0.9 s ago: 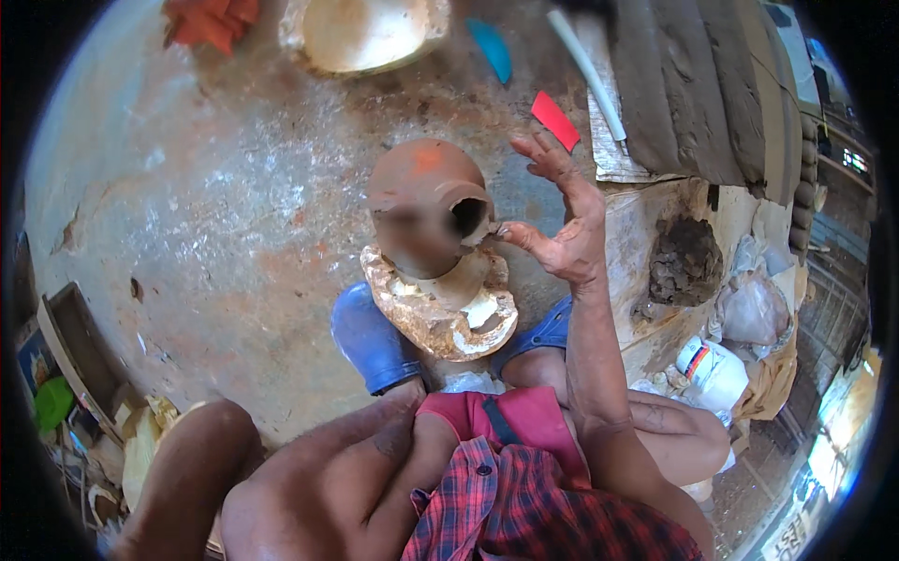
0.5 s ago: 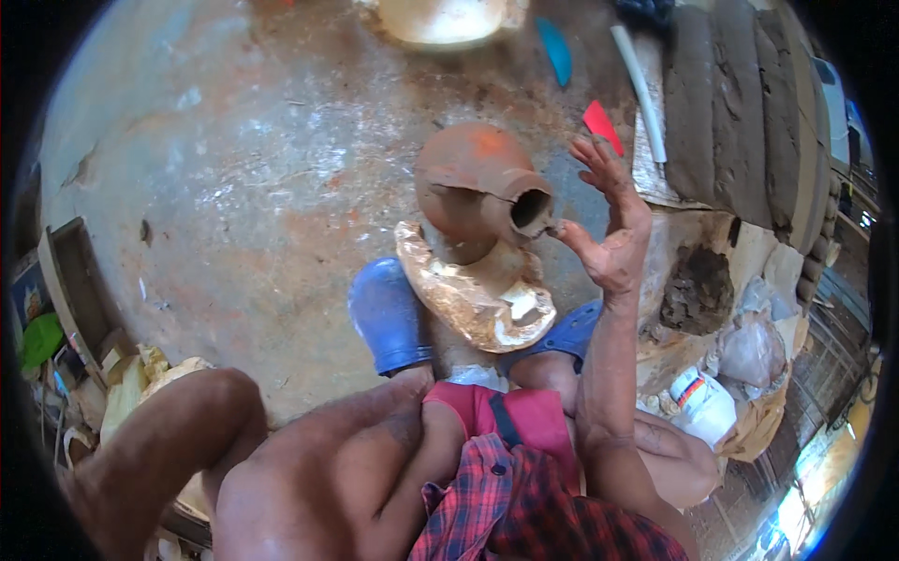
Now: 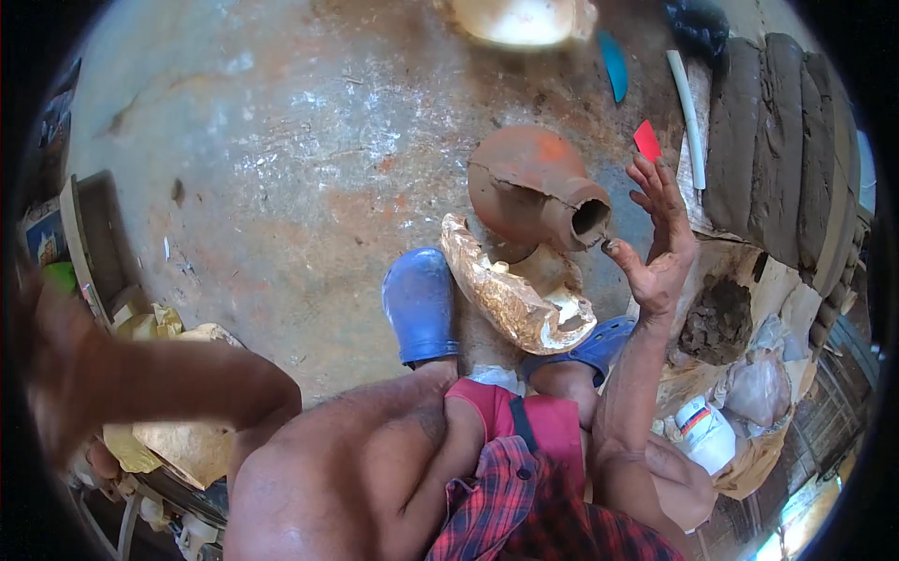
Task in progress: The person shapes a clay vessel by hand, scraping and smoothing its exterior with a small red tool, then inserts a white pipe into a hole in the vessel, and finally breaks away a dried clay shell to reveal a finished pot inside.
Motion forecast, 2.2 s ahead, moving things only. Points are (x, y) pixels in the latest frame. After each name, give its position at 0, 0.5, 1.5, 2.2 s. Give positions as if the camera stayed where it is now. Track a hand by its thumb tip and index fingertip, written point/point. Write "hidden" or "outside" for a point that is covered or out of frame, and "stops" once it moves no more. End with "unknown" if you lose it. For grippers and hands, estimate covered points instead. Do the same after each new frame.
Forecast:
right hand: (605, 246)/(660, 164) (565, 259)/(635, 158) (557, 274)/(621, 179) (587, 302)/(555, 268)

